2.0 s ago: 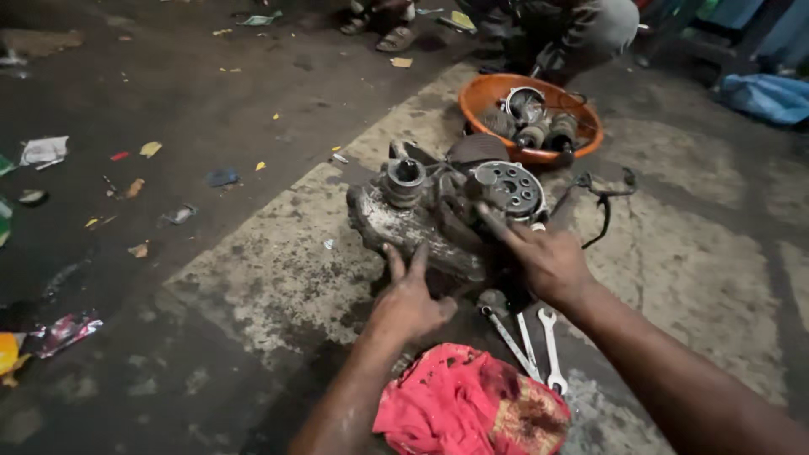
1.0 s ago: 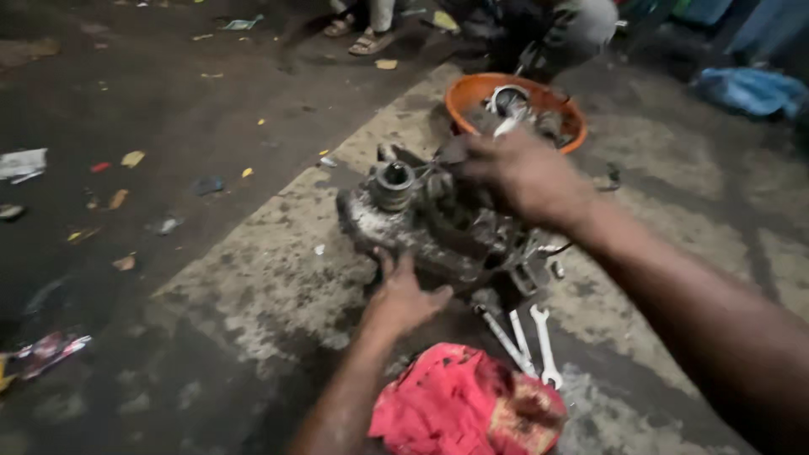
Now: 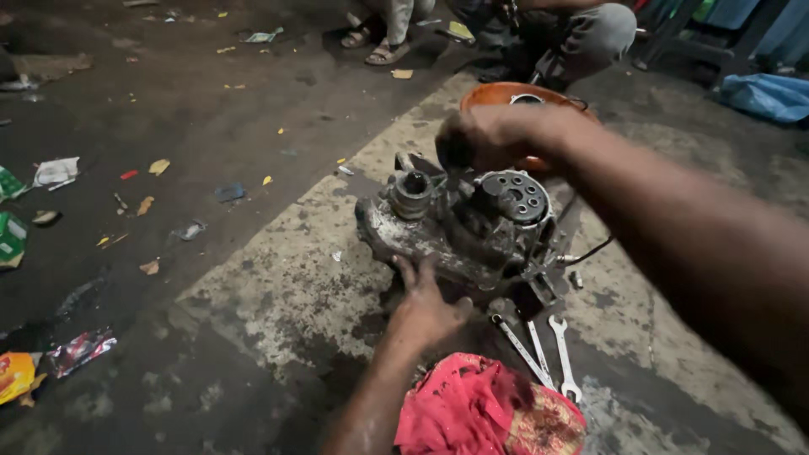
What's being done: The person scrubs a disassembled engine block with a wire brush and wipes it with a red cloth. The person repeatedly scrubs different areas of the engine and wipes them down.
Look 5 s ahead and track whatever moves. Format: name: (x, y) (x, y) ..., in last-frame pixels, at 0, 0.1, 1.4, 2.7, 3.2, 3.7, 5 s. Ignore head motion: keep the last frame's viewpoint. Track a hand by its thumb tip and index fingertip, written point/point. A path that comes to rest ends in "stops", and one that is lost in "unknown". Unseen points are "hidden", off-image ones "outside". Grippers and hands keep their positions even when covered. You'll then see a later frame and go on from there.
small dark wire brush: (453, 149) (455, 159) (437, 160) (465, 232) (513, 251) (504, 240) (522, 260)
left hand: (469, 302)/(426, 249) (469, 302)/(428, 250) (472, 315)/(424, 248) (449, 322)/(437, 253) (431, 274)/(420, 252) stops
right hand: (473, 173)/(456, 169) (476, 177)/(460, 174) (470, 191)/(432, 179) (479, 221)/(474, 218) (527, 216)/(529, 210) (510, 241)/(513, 225) (531, 250)/(528, 236)

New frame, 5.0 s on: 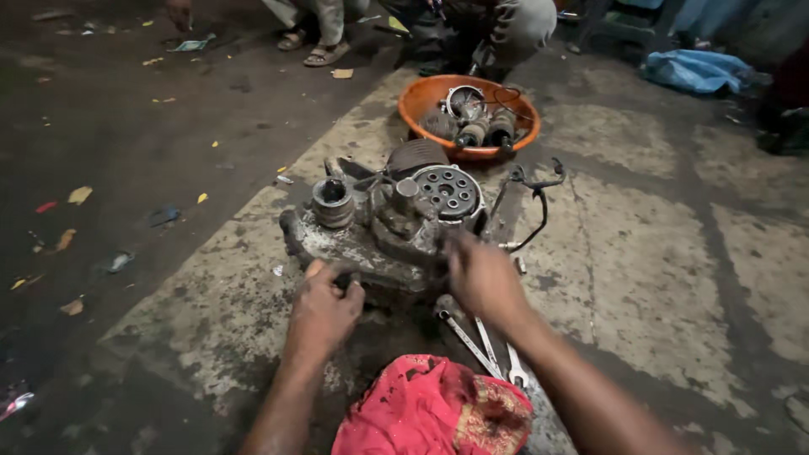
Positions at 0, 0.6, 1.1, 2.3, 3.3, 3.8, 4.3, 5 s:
small dark wire brush: (446, 258) (467, 259) (444, 245) (369, 279) (381, 245) (414, 266) (396, 256) (430, 282)
left hand: (355, 283)/(354, 269) (356, 288)/(348, 273) (356, 287)/(354, 272) (352, 288)/(348, 271) (354, 296)/(350, 269) (355, 298)/(328, 248) stops
right hand: (453, 248)/(451, 233) (466, 252)/(465, 240) (453, 239)/(446, 226) (373, 271)/(389, 264) (403, 256)/(386, 240) (425, 278)/(400, 246) (415, 270)/(397, 243) (425, 281)/(433, 273)

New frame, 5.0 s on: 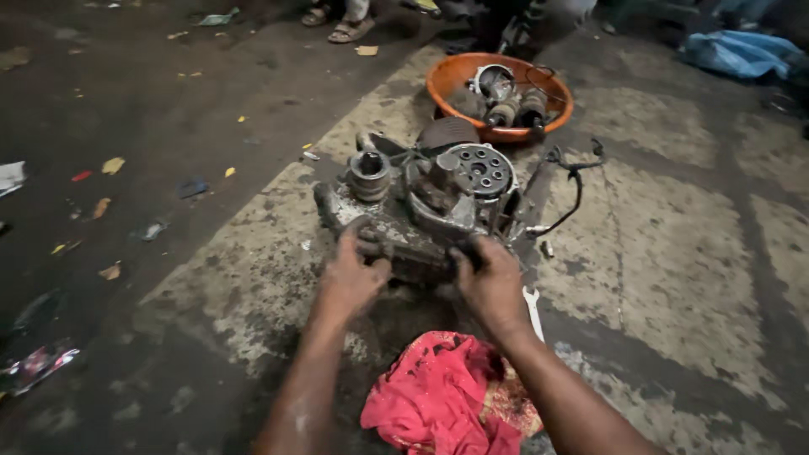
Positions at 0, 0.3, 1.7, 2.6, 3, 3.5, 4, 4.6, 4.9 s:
small dark wire brush: (463, 255) (469, 267) (414, 296) (489, 255) (475, 271) (472, 276) (487, 265) (481, 278) (448, 314)
left hand: (381, 262)/(358, 218) (378, 259)/(359, 219) (380, 259)/(362, 221) (378, 263)/(363, 231) (382, 260)/(369, 232) (381, 260)/(375, 236) (384, 259)/(382, 235) (387, 260)/(376, 231) (384, 261)/(373, 230)
right hand: (457, 254)/(466, 246) (449, 265)/(458, 260) (419, 295)/(415, 278) (484, 257)/(488, 248) (471, 266)/(487, 259) (471, 285)/(484, 266) (492, 272)/(498, 266) (483, 281)/(488, 264) (455, 306)/(458, 302)

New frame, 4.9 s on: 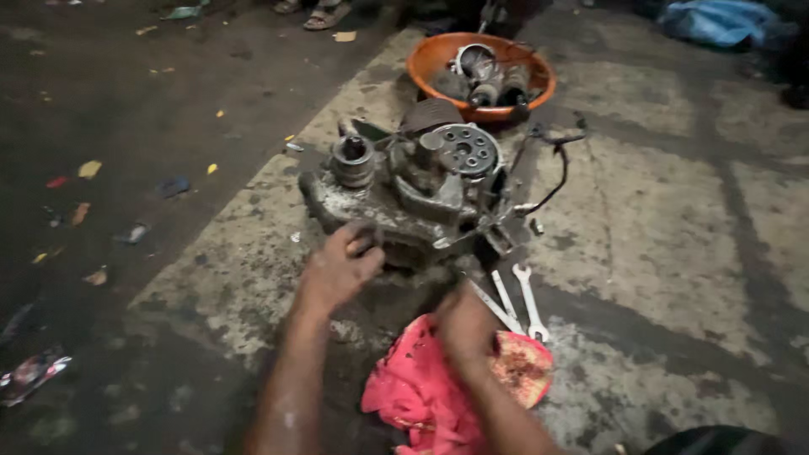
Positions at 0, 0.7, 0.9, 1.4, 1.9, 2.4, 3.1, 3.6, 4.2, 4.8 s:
small dark wire brush: (445, 298) (478, 272) (437, 277) (451, 270) (427, 304) (416, 287) (417, 285) (402, 277) (390, 288) (399, 276)
left hand: (377, 247)/(366, 218) (384, 249)/(374, 217) (381, 250)/(370, 217) (376, 253)/(365, 219) (375, 250)/(359, 208) (374, 257)/(359, 204) (373, 260)/(359, 208) (371, 256)/(356, 204) stops
right hand: (451, 290)/(454, 286) (476, 272)/(482, 253) (444, 280)/(452, 260) (453, 283)/(450, 263) (431, 304)/(433, 290) (421, 294)/(421, 295) (420, 290)/(424, 293) (408, 280)/(414, 286) (394, 273)/(385, 287) (407, 271)/(404, 282)

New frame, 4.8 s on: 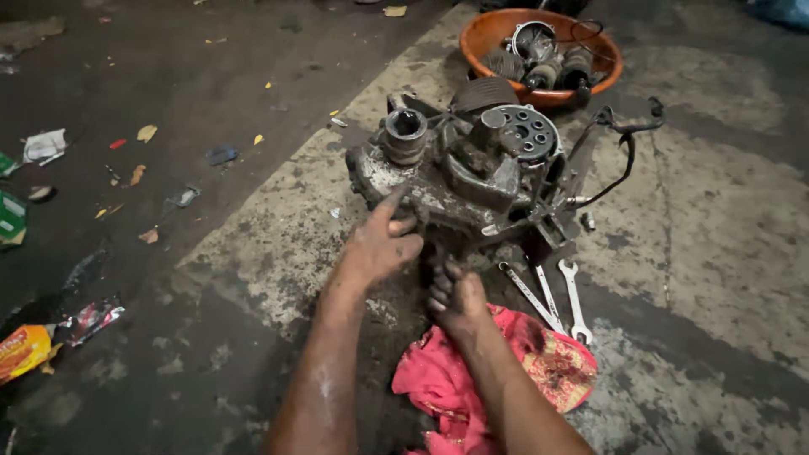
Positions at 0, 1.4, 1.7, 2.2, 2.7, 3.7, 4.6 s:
small dark wire brush: (439, 263) (446, 262) (431, 247) (419, 238) (396, 247) hidden hidden
red cloth: (463, 378) (463, 378) (463, 378) (463, 378) (463, 378) (503, 375) (504, 376)
left hand: (418, 243)/(401, 182) (384, 213)/(376, 160) (351, 195)/(343, 157) (342, 191)/(337, 157) (383, 221)/(353, 217) (387, 249)/(381, 249) (403, 236)/(398, 236)
right hand: (448, 258)/(444, 270) (450, 265)/(453, 265) (432, 253)/(433, 258) (415, 245)/(421, 250) (399, 250)/(395, 255) (431, 359)/(437, 347) (432, 361)/(435, 349)

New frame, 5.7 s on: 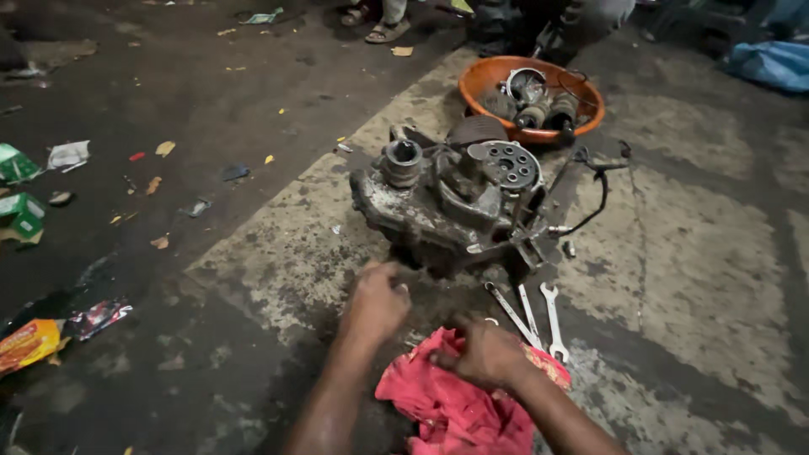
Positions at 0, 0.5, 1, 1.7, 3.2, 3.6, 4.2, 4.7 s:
small dark wire brush: hidden (457, 241) (423, 253) (432, 238) (441, 267) (473, 240) (463, 266) (471, 257)
left hand: (407, 290)/(401, 274) (390, 252)/(381, 241) (376, 238)/(376, 235) (382, 240)/(382, 231) (372, 233)/(367, 222) (382, 237)/(376, 228) stops
right hand: (441, 361)/(454, 328) (452, 262)/(454, 239) (419, 268)/(428, 234) (439, 244)/(438, 224) (442, 272)/(448, 253) (475, 249)/(472, 227) (467, 279)/(464, 257) (477, 267)/(467, 249)

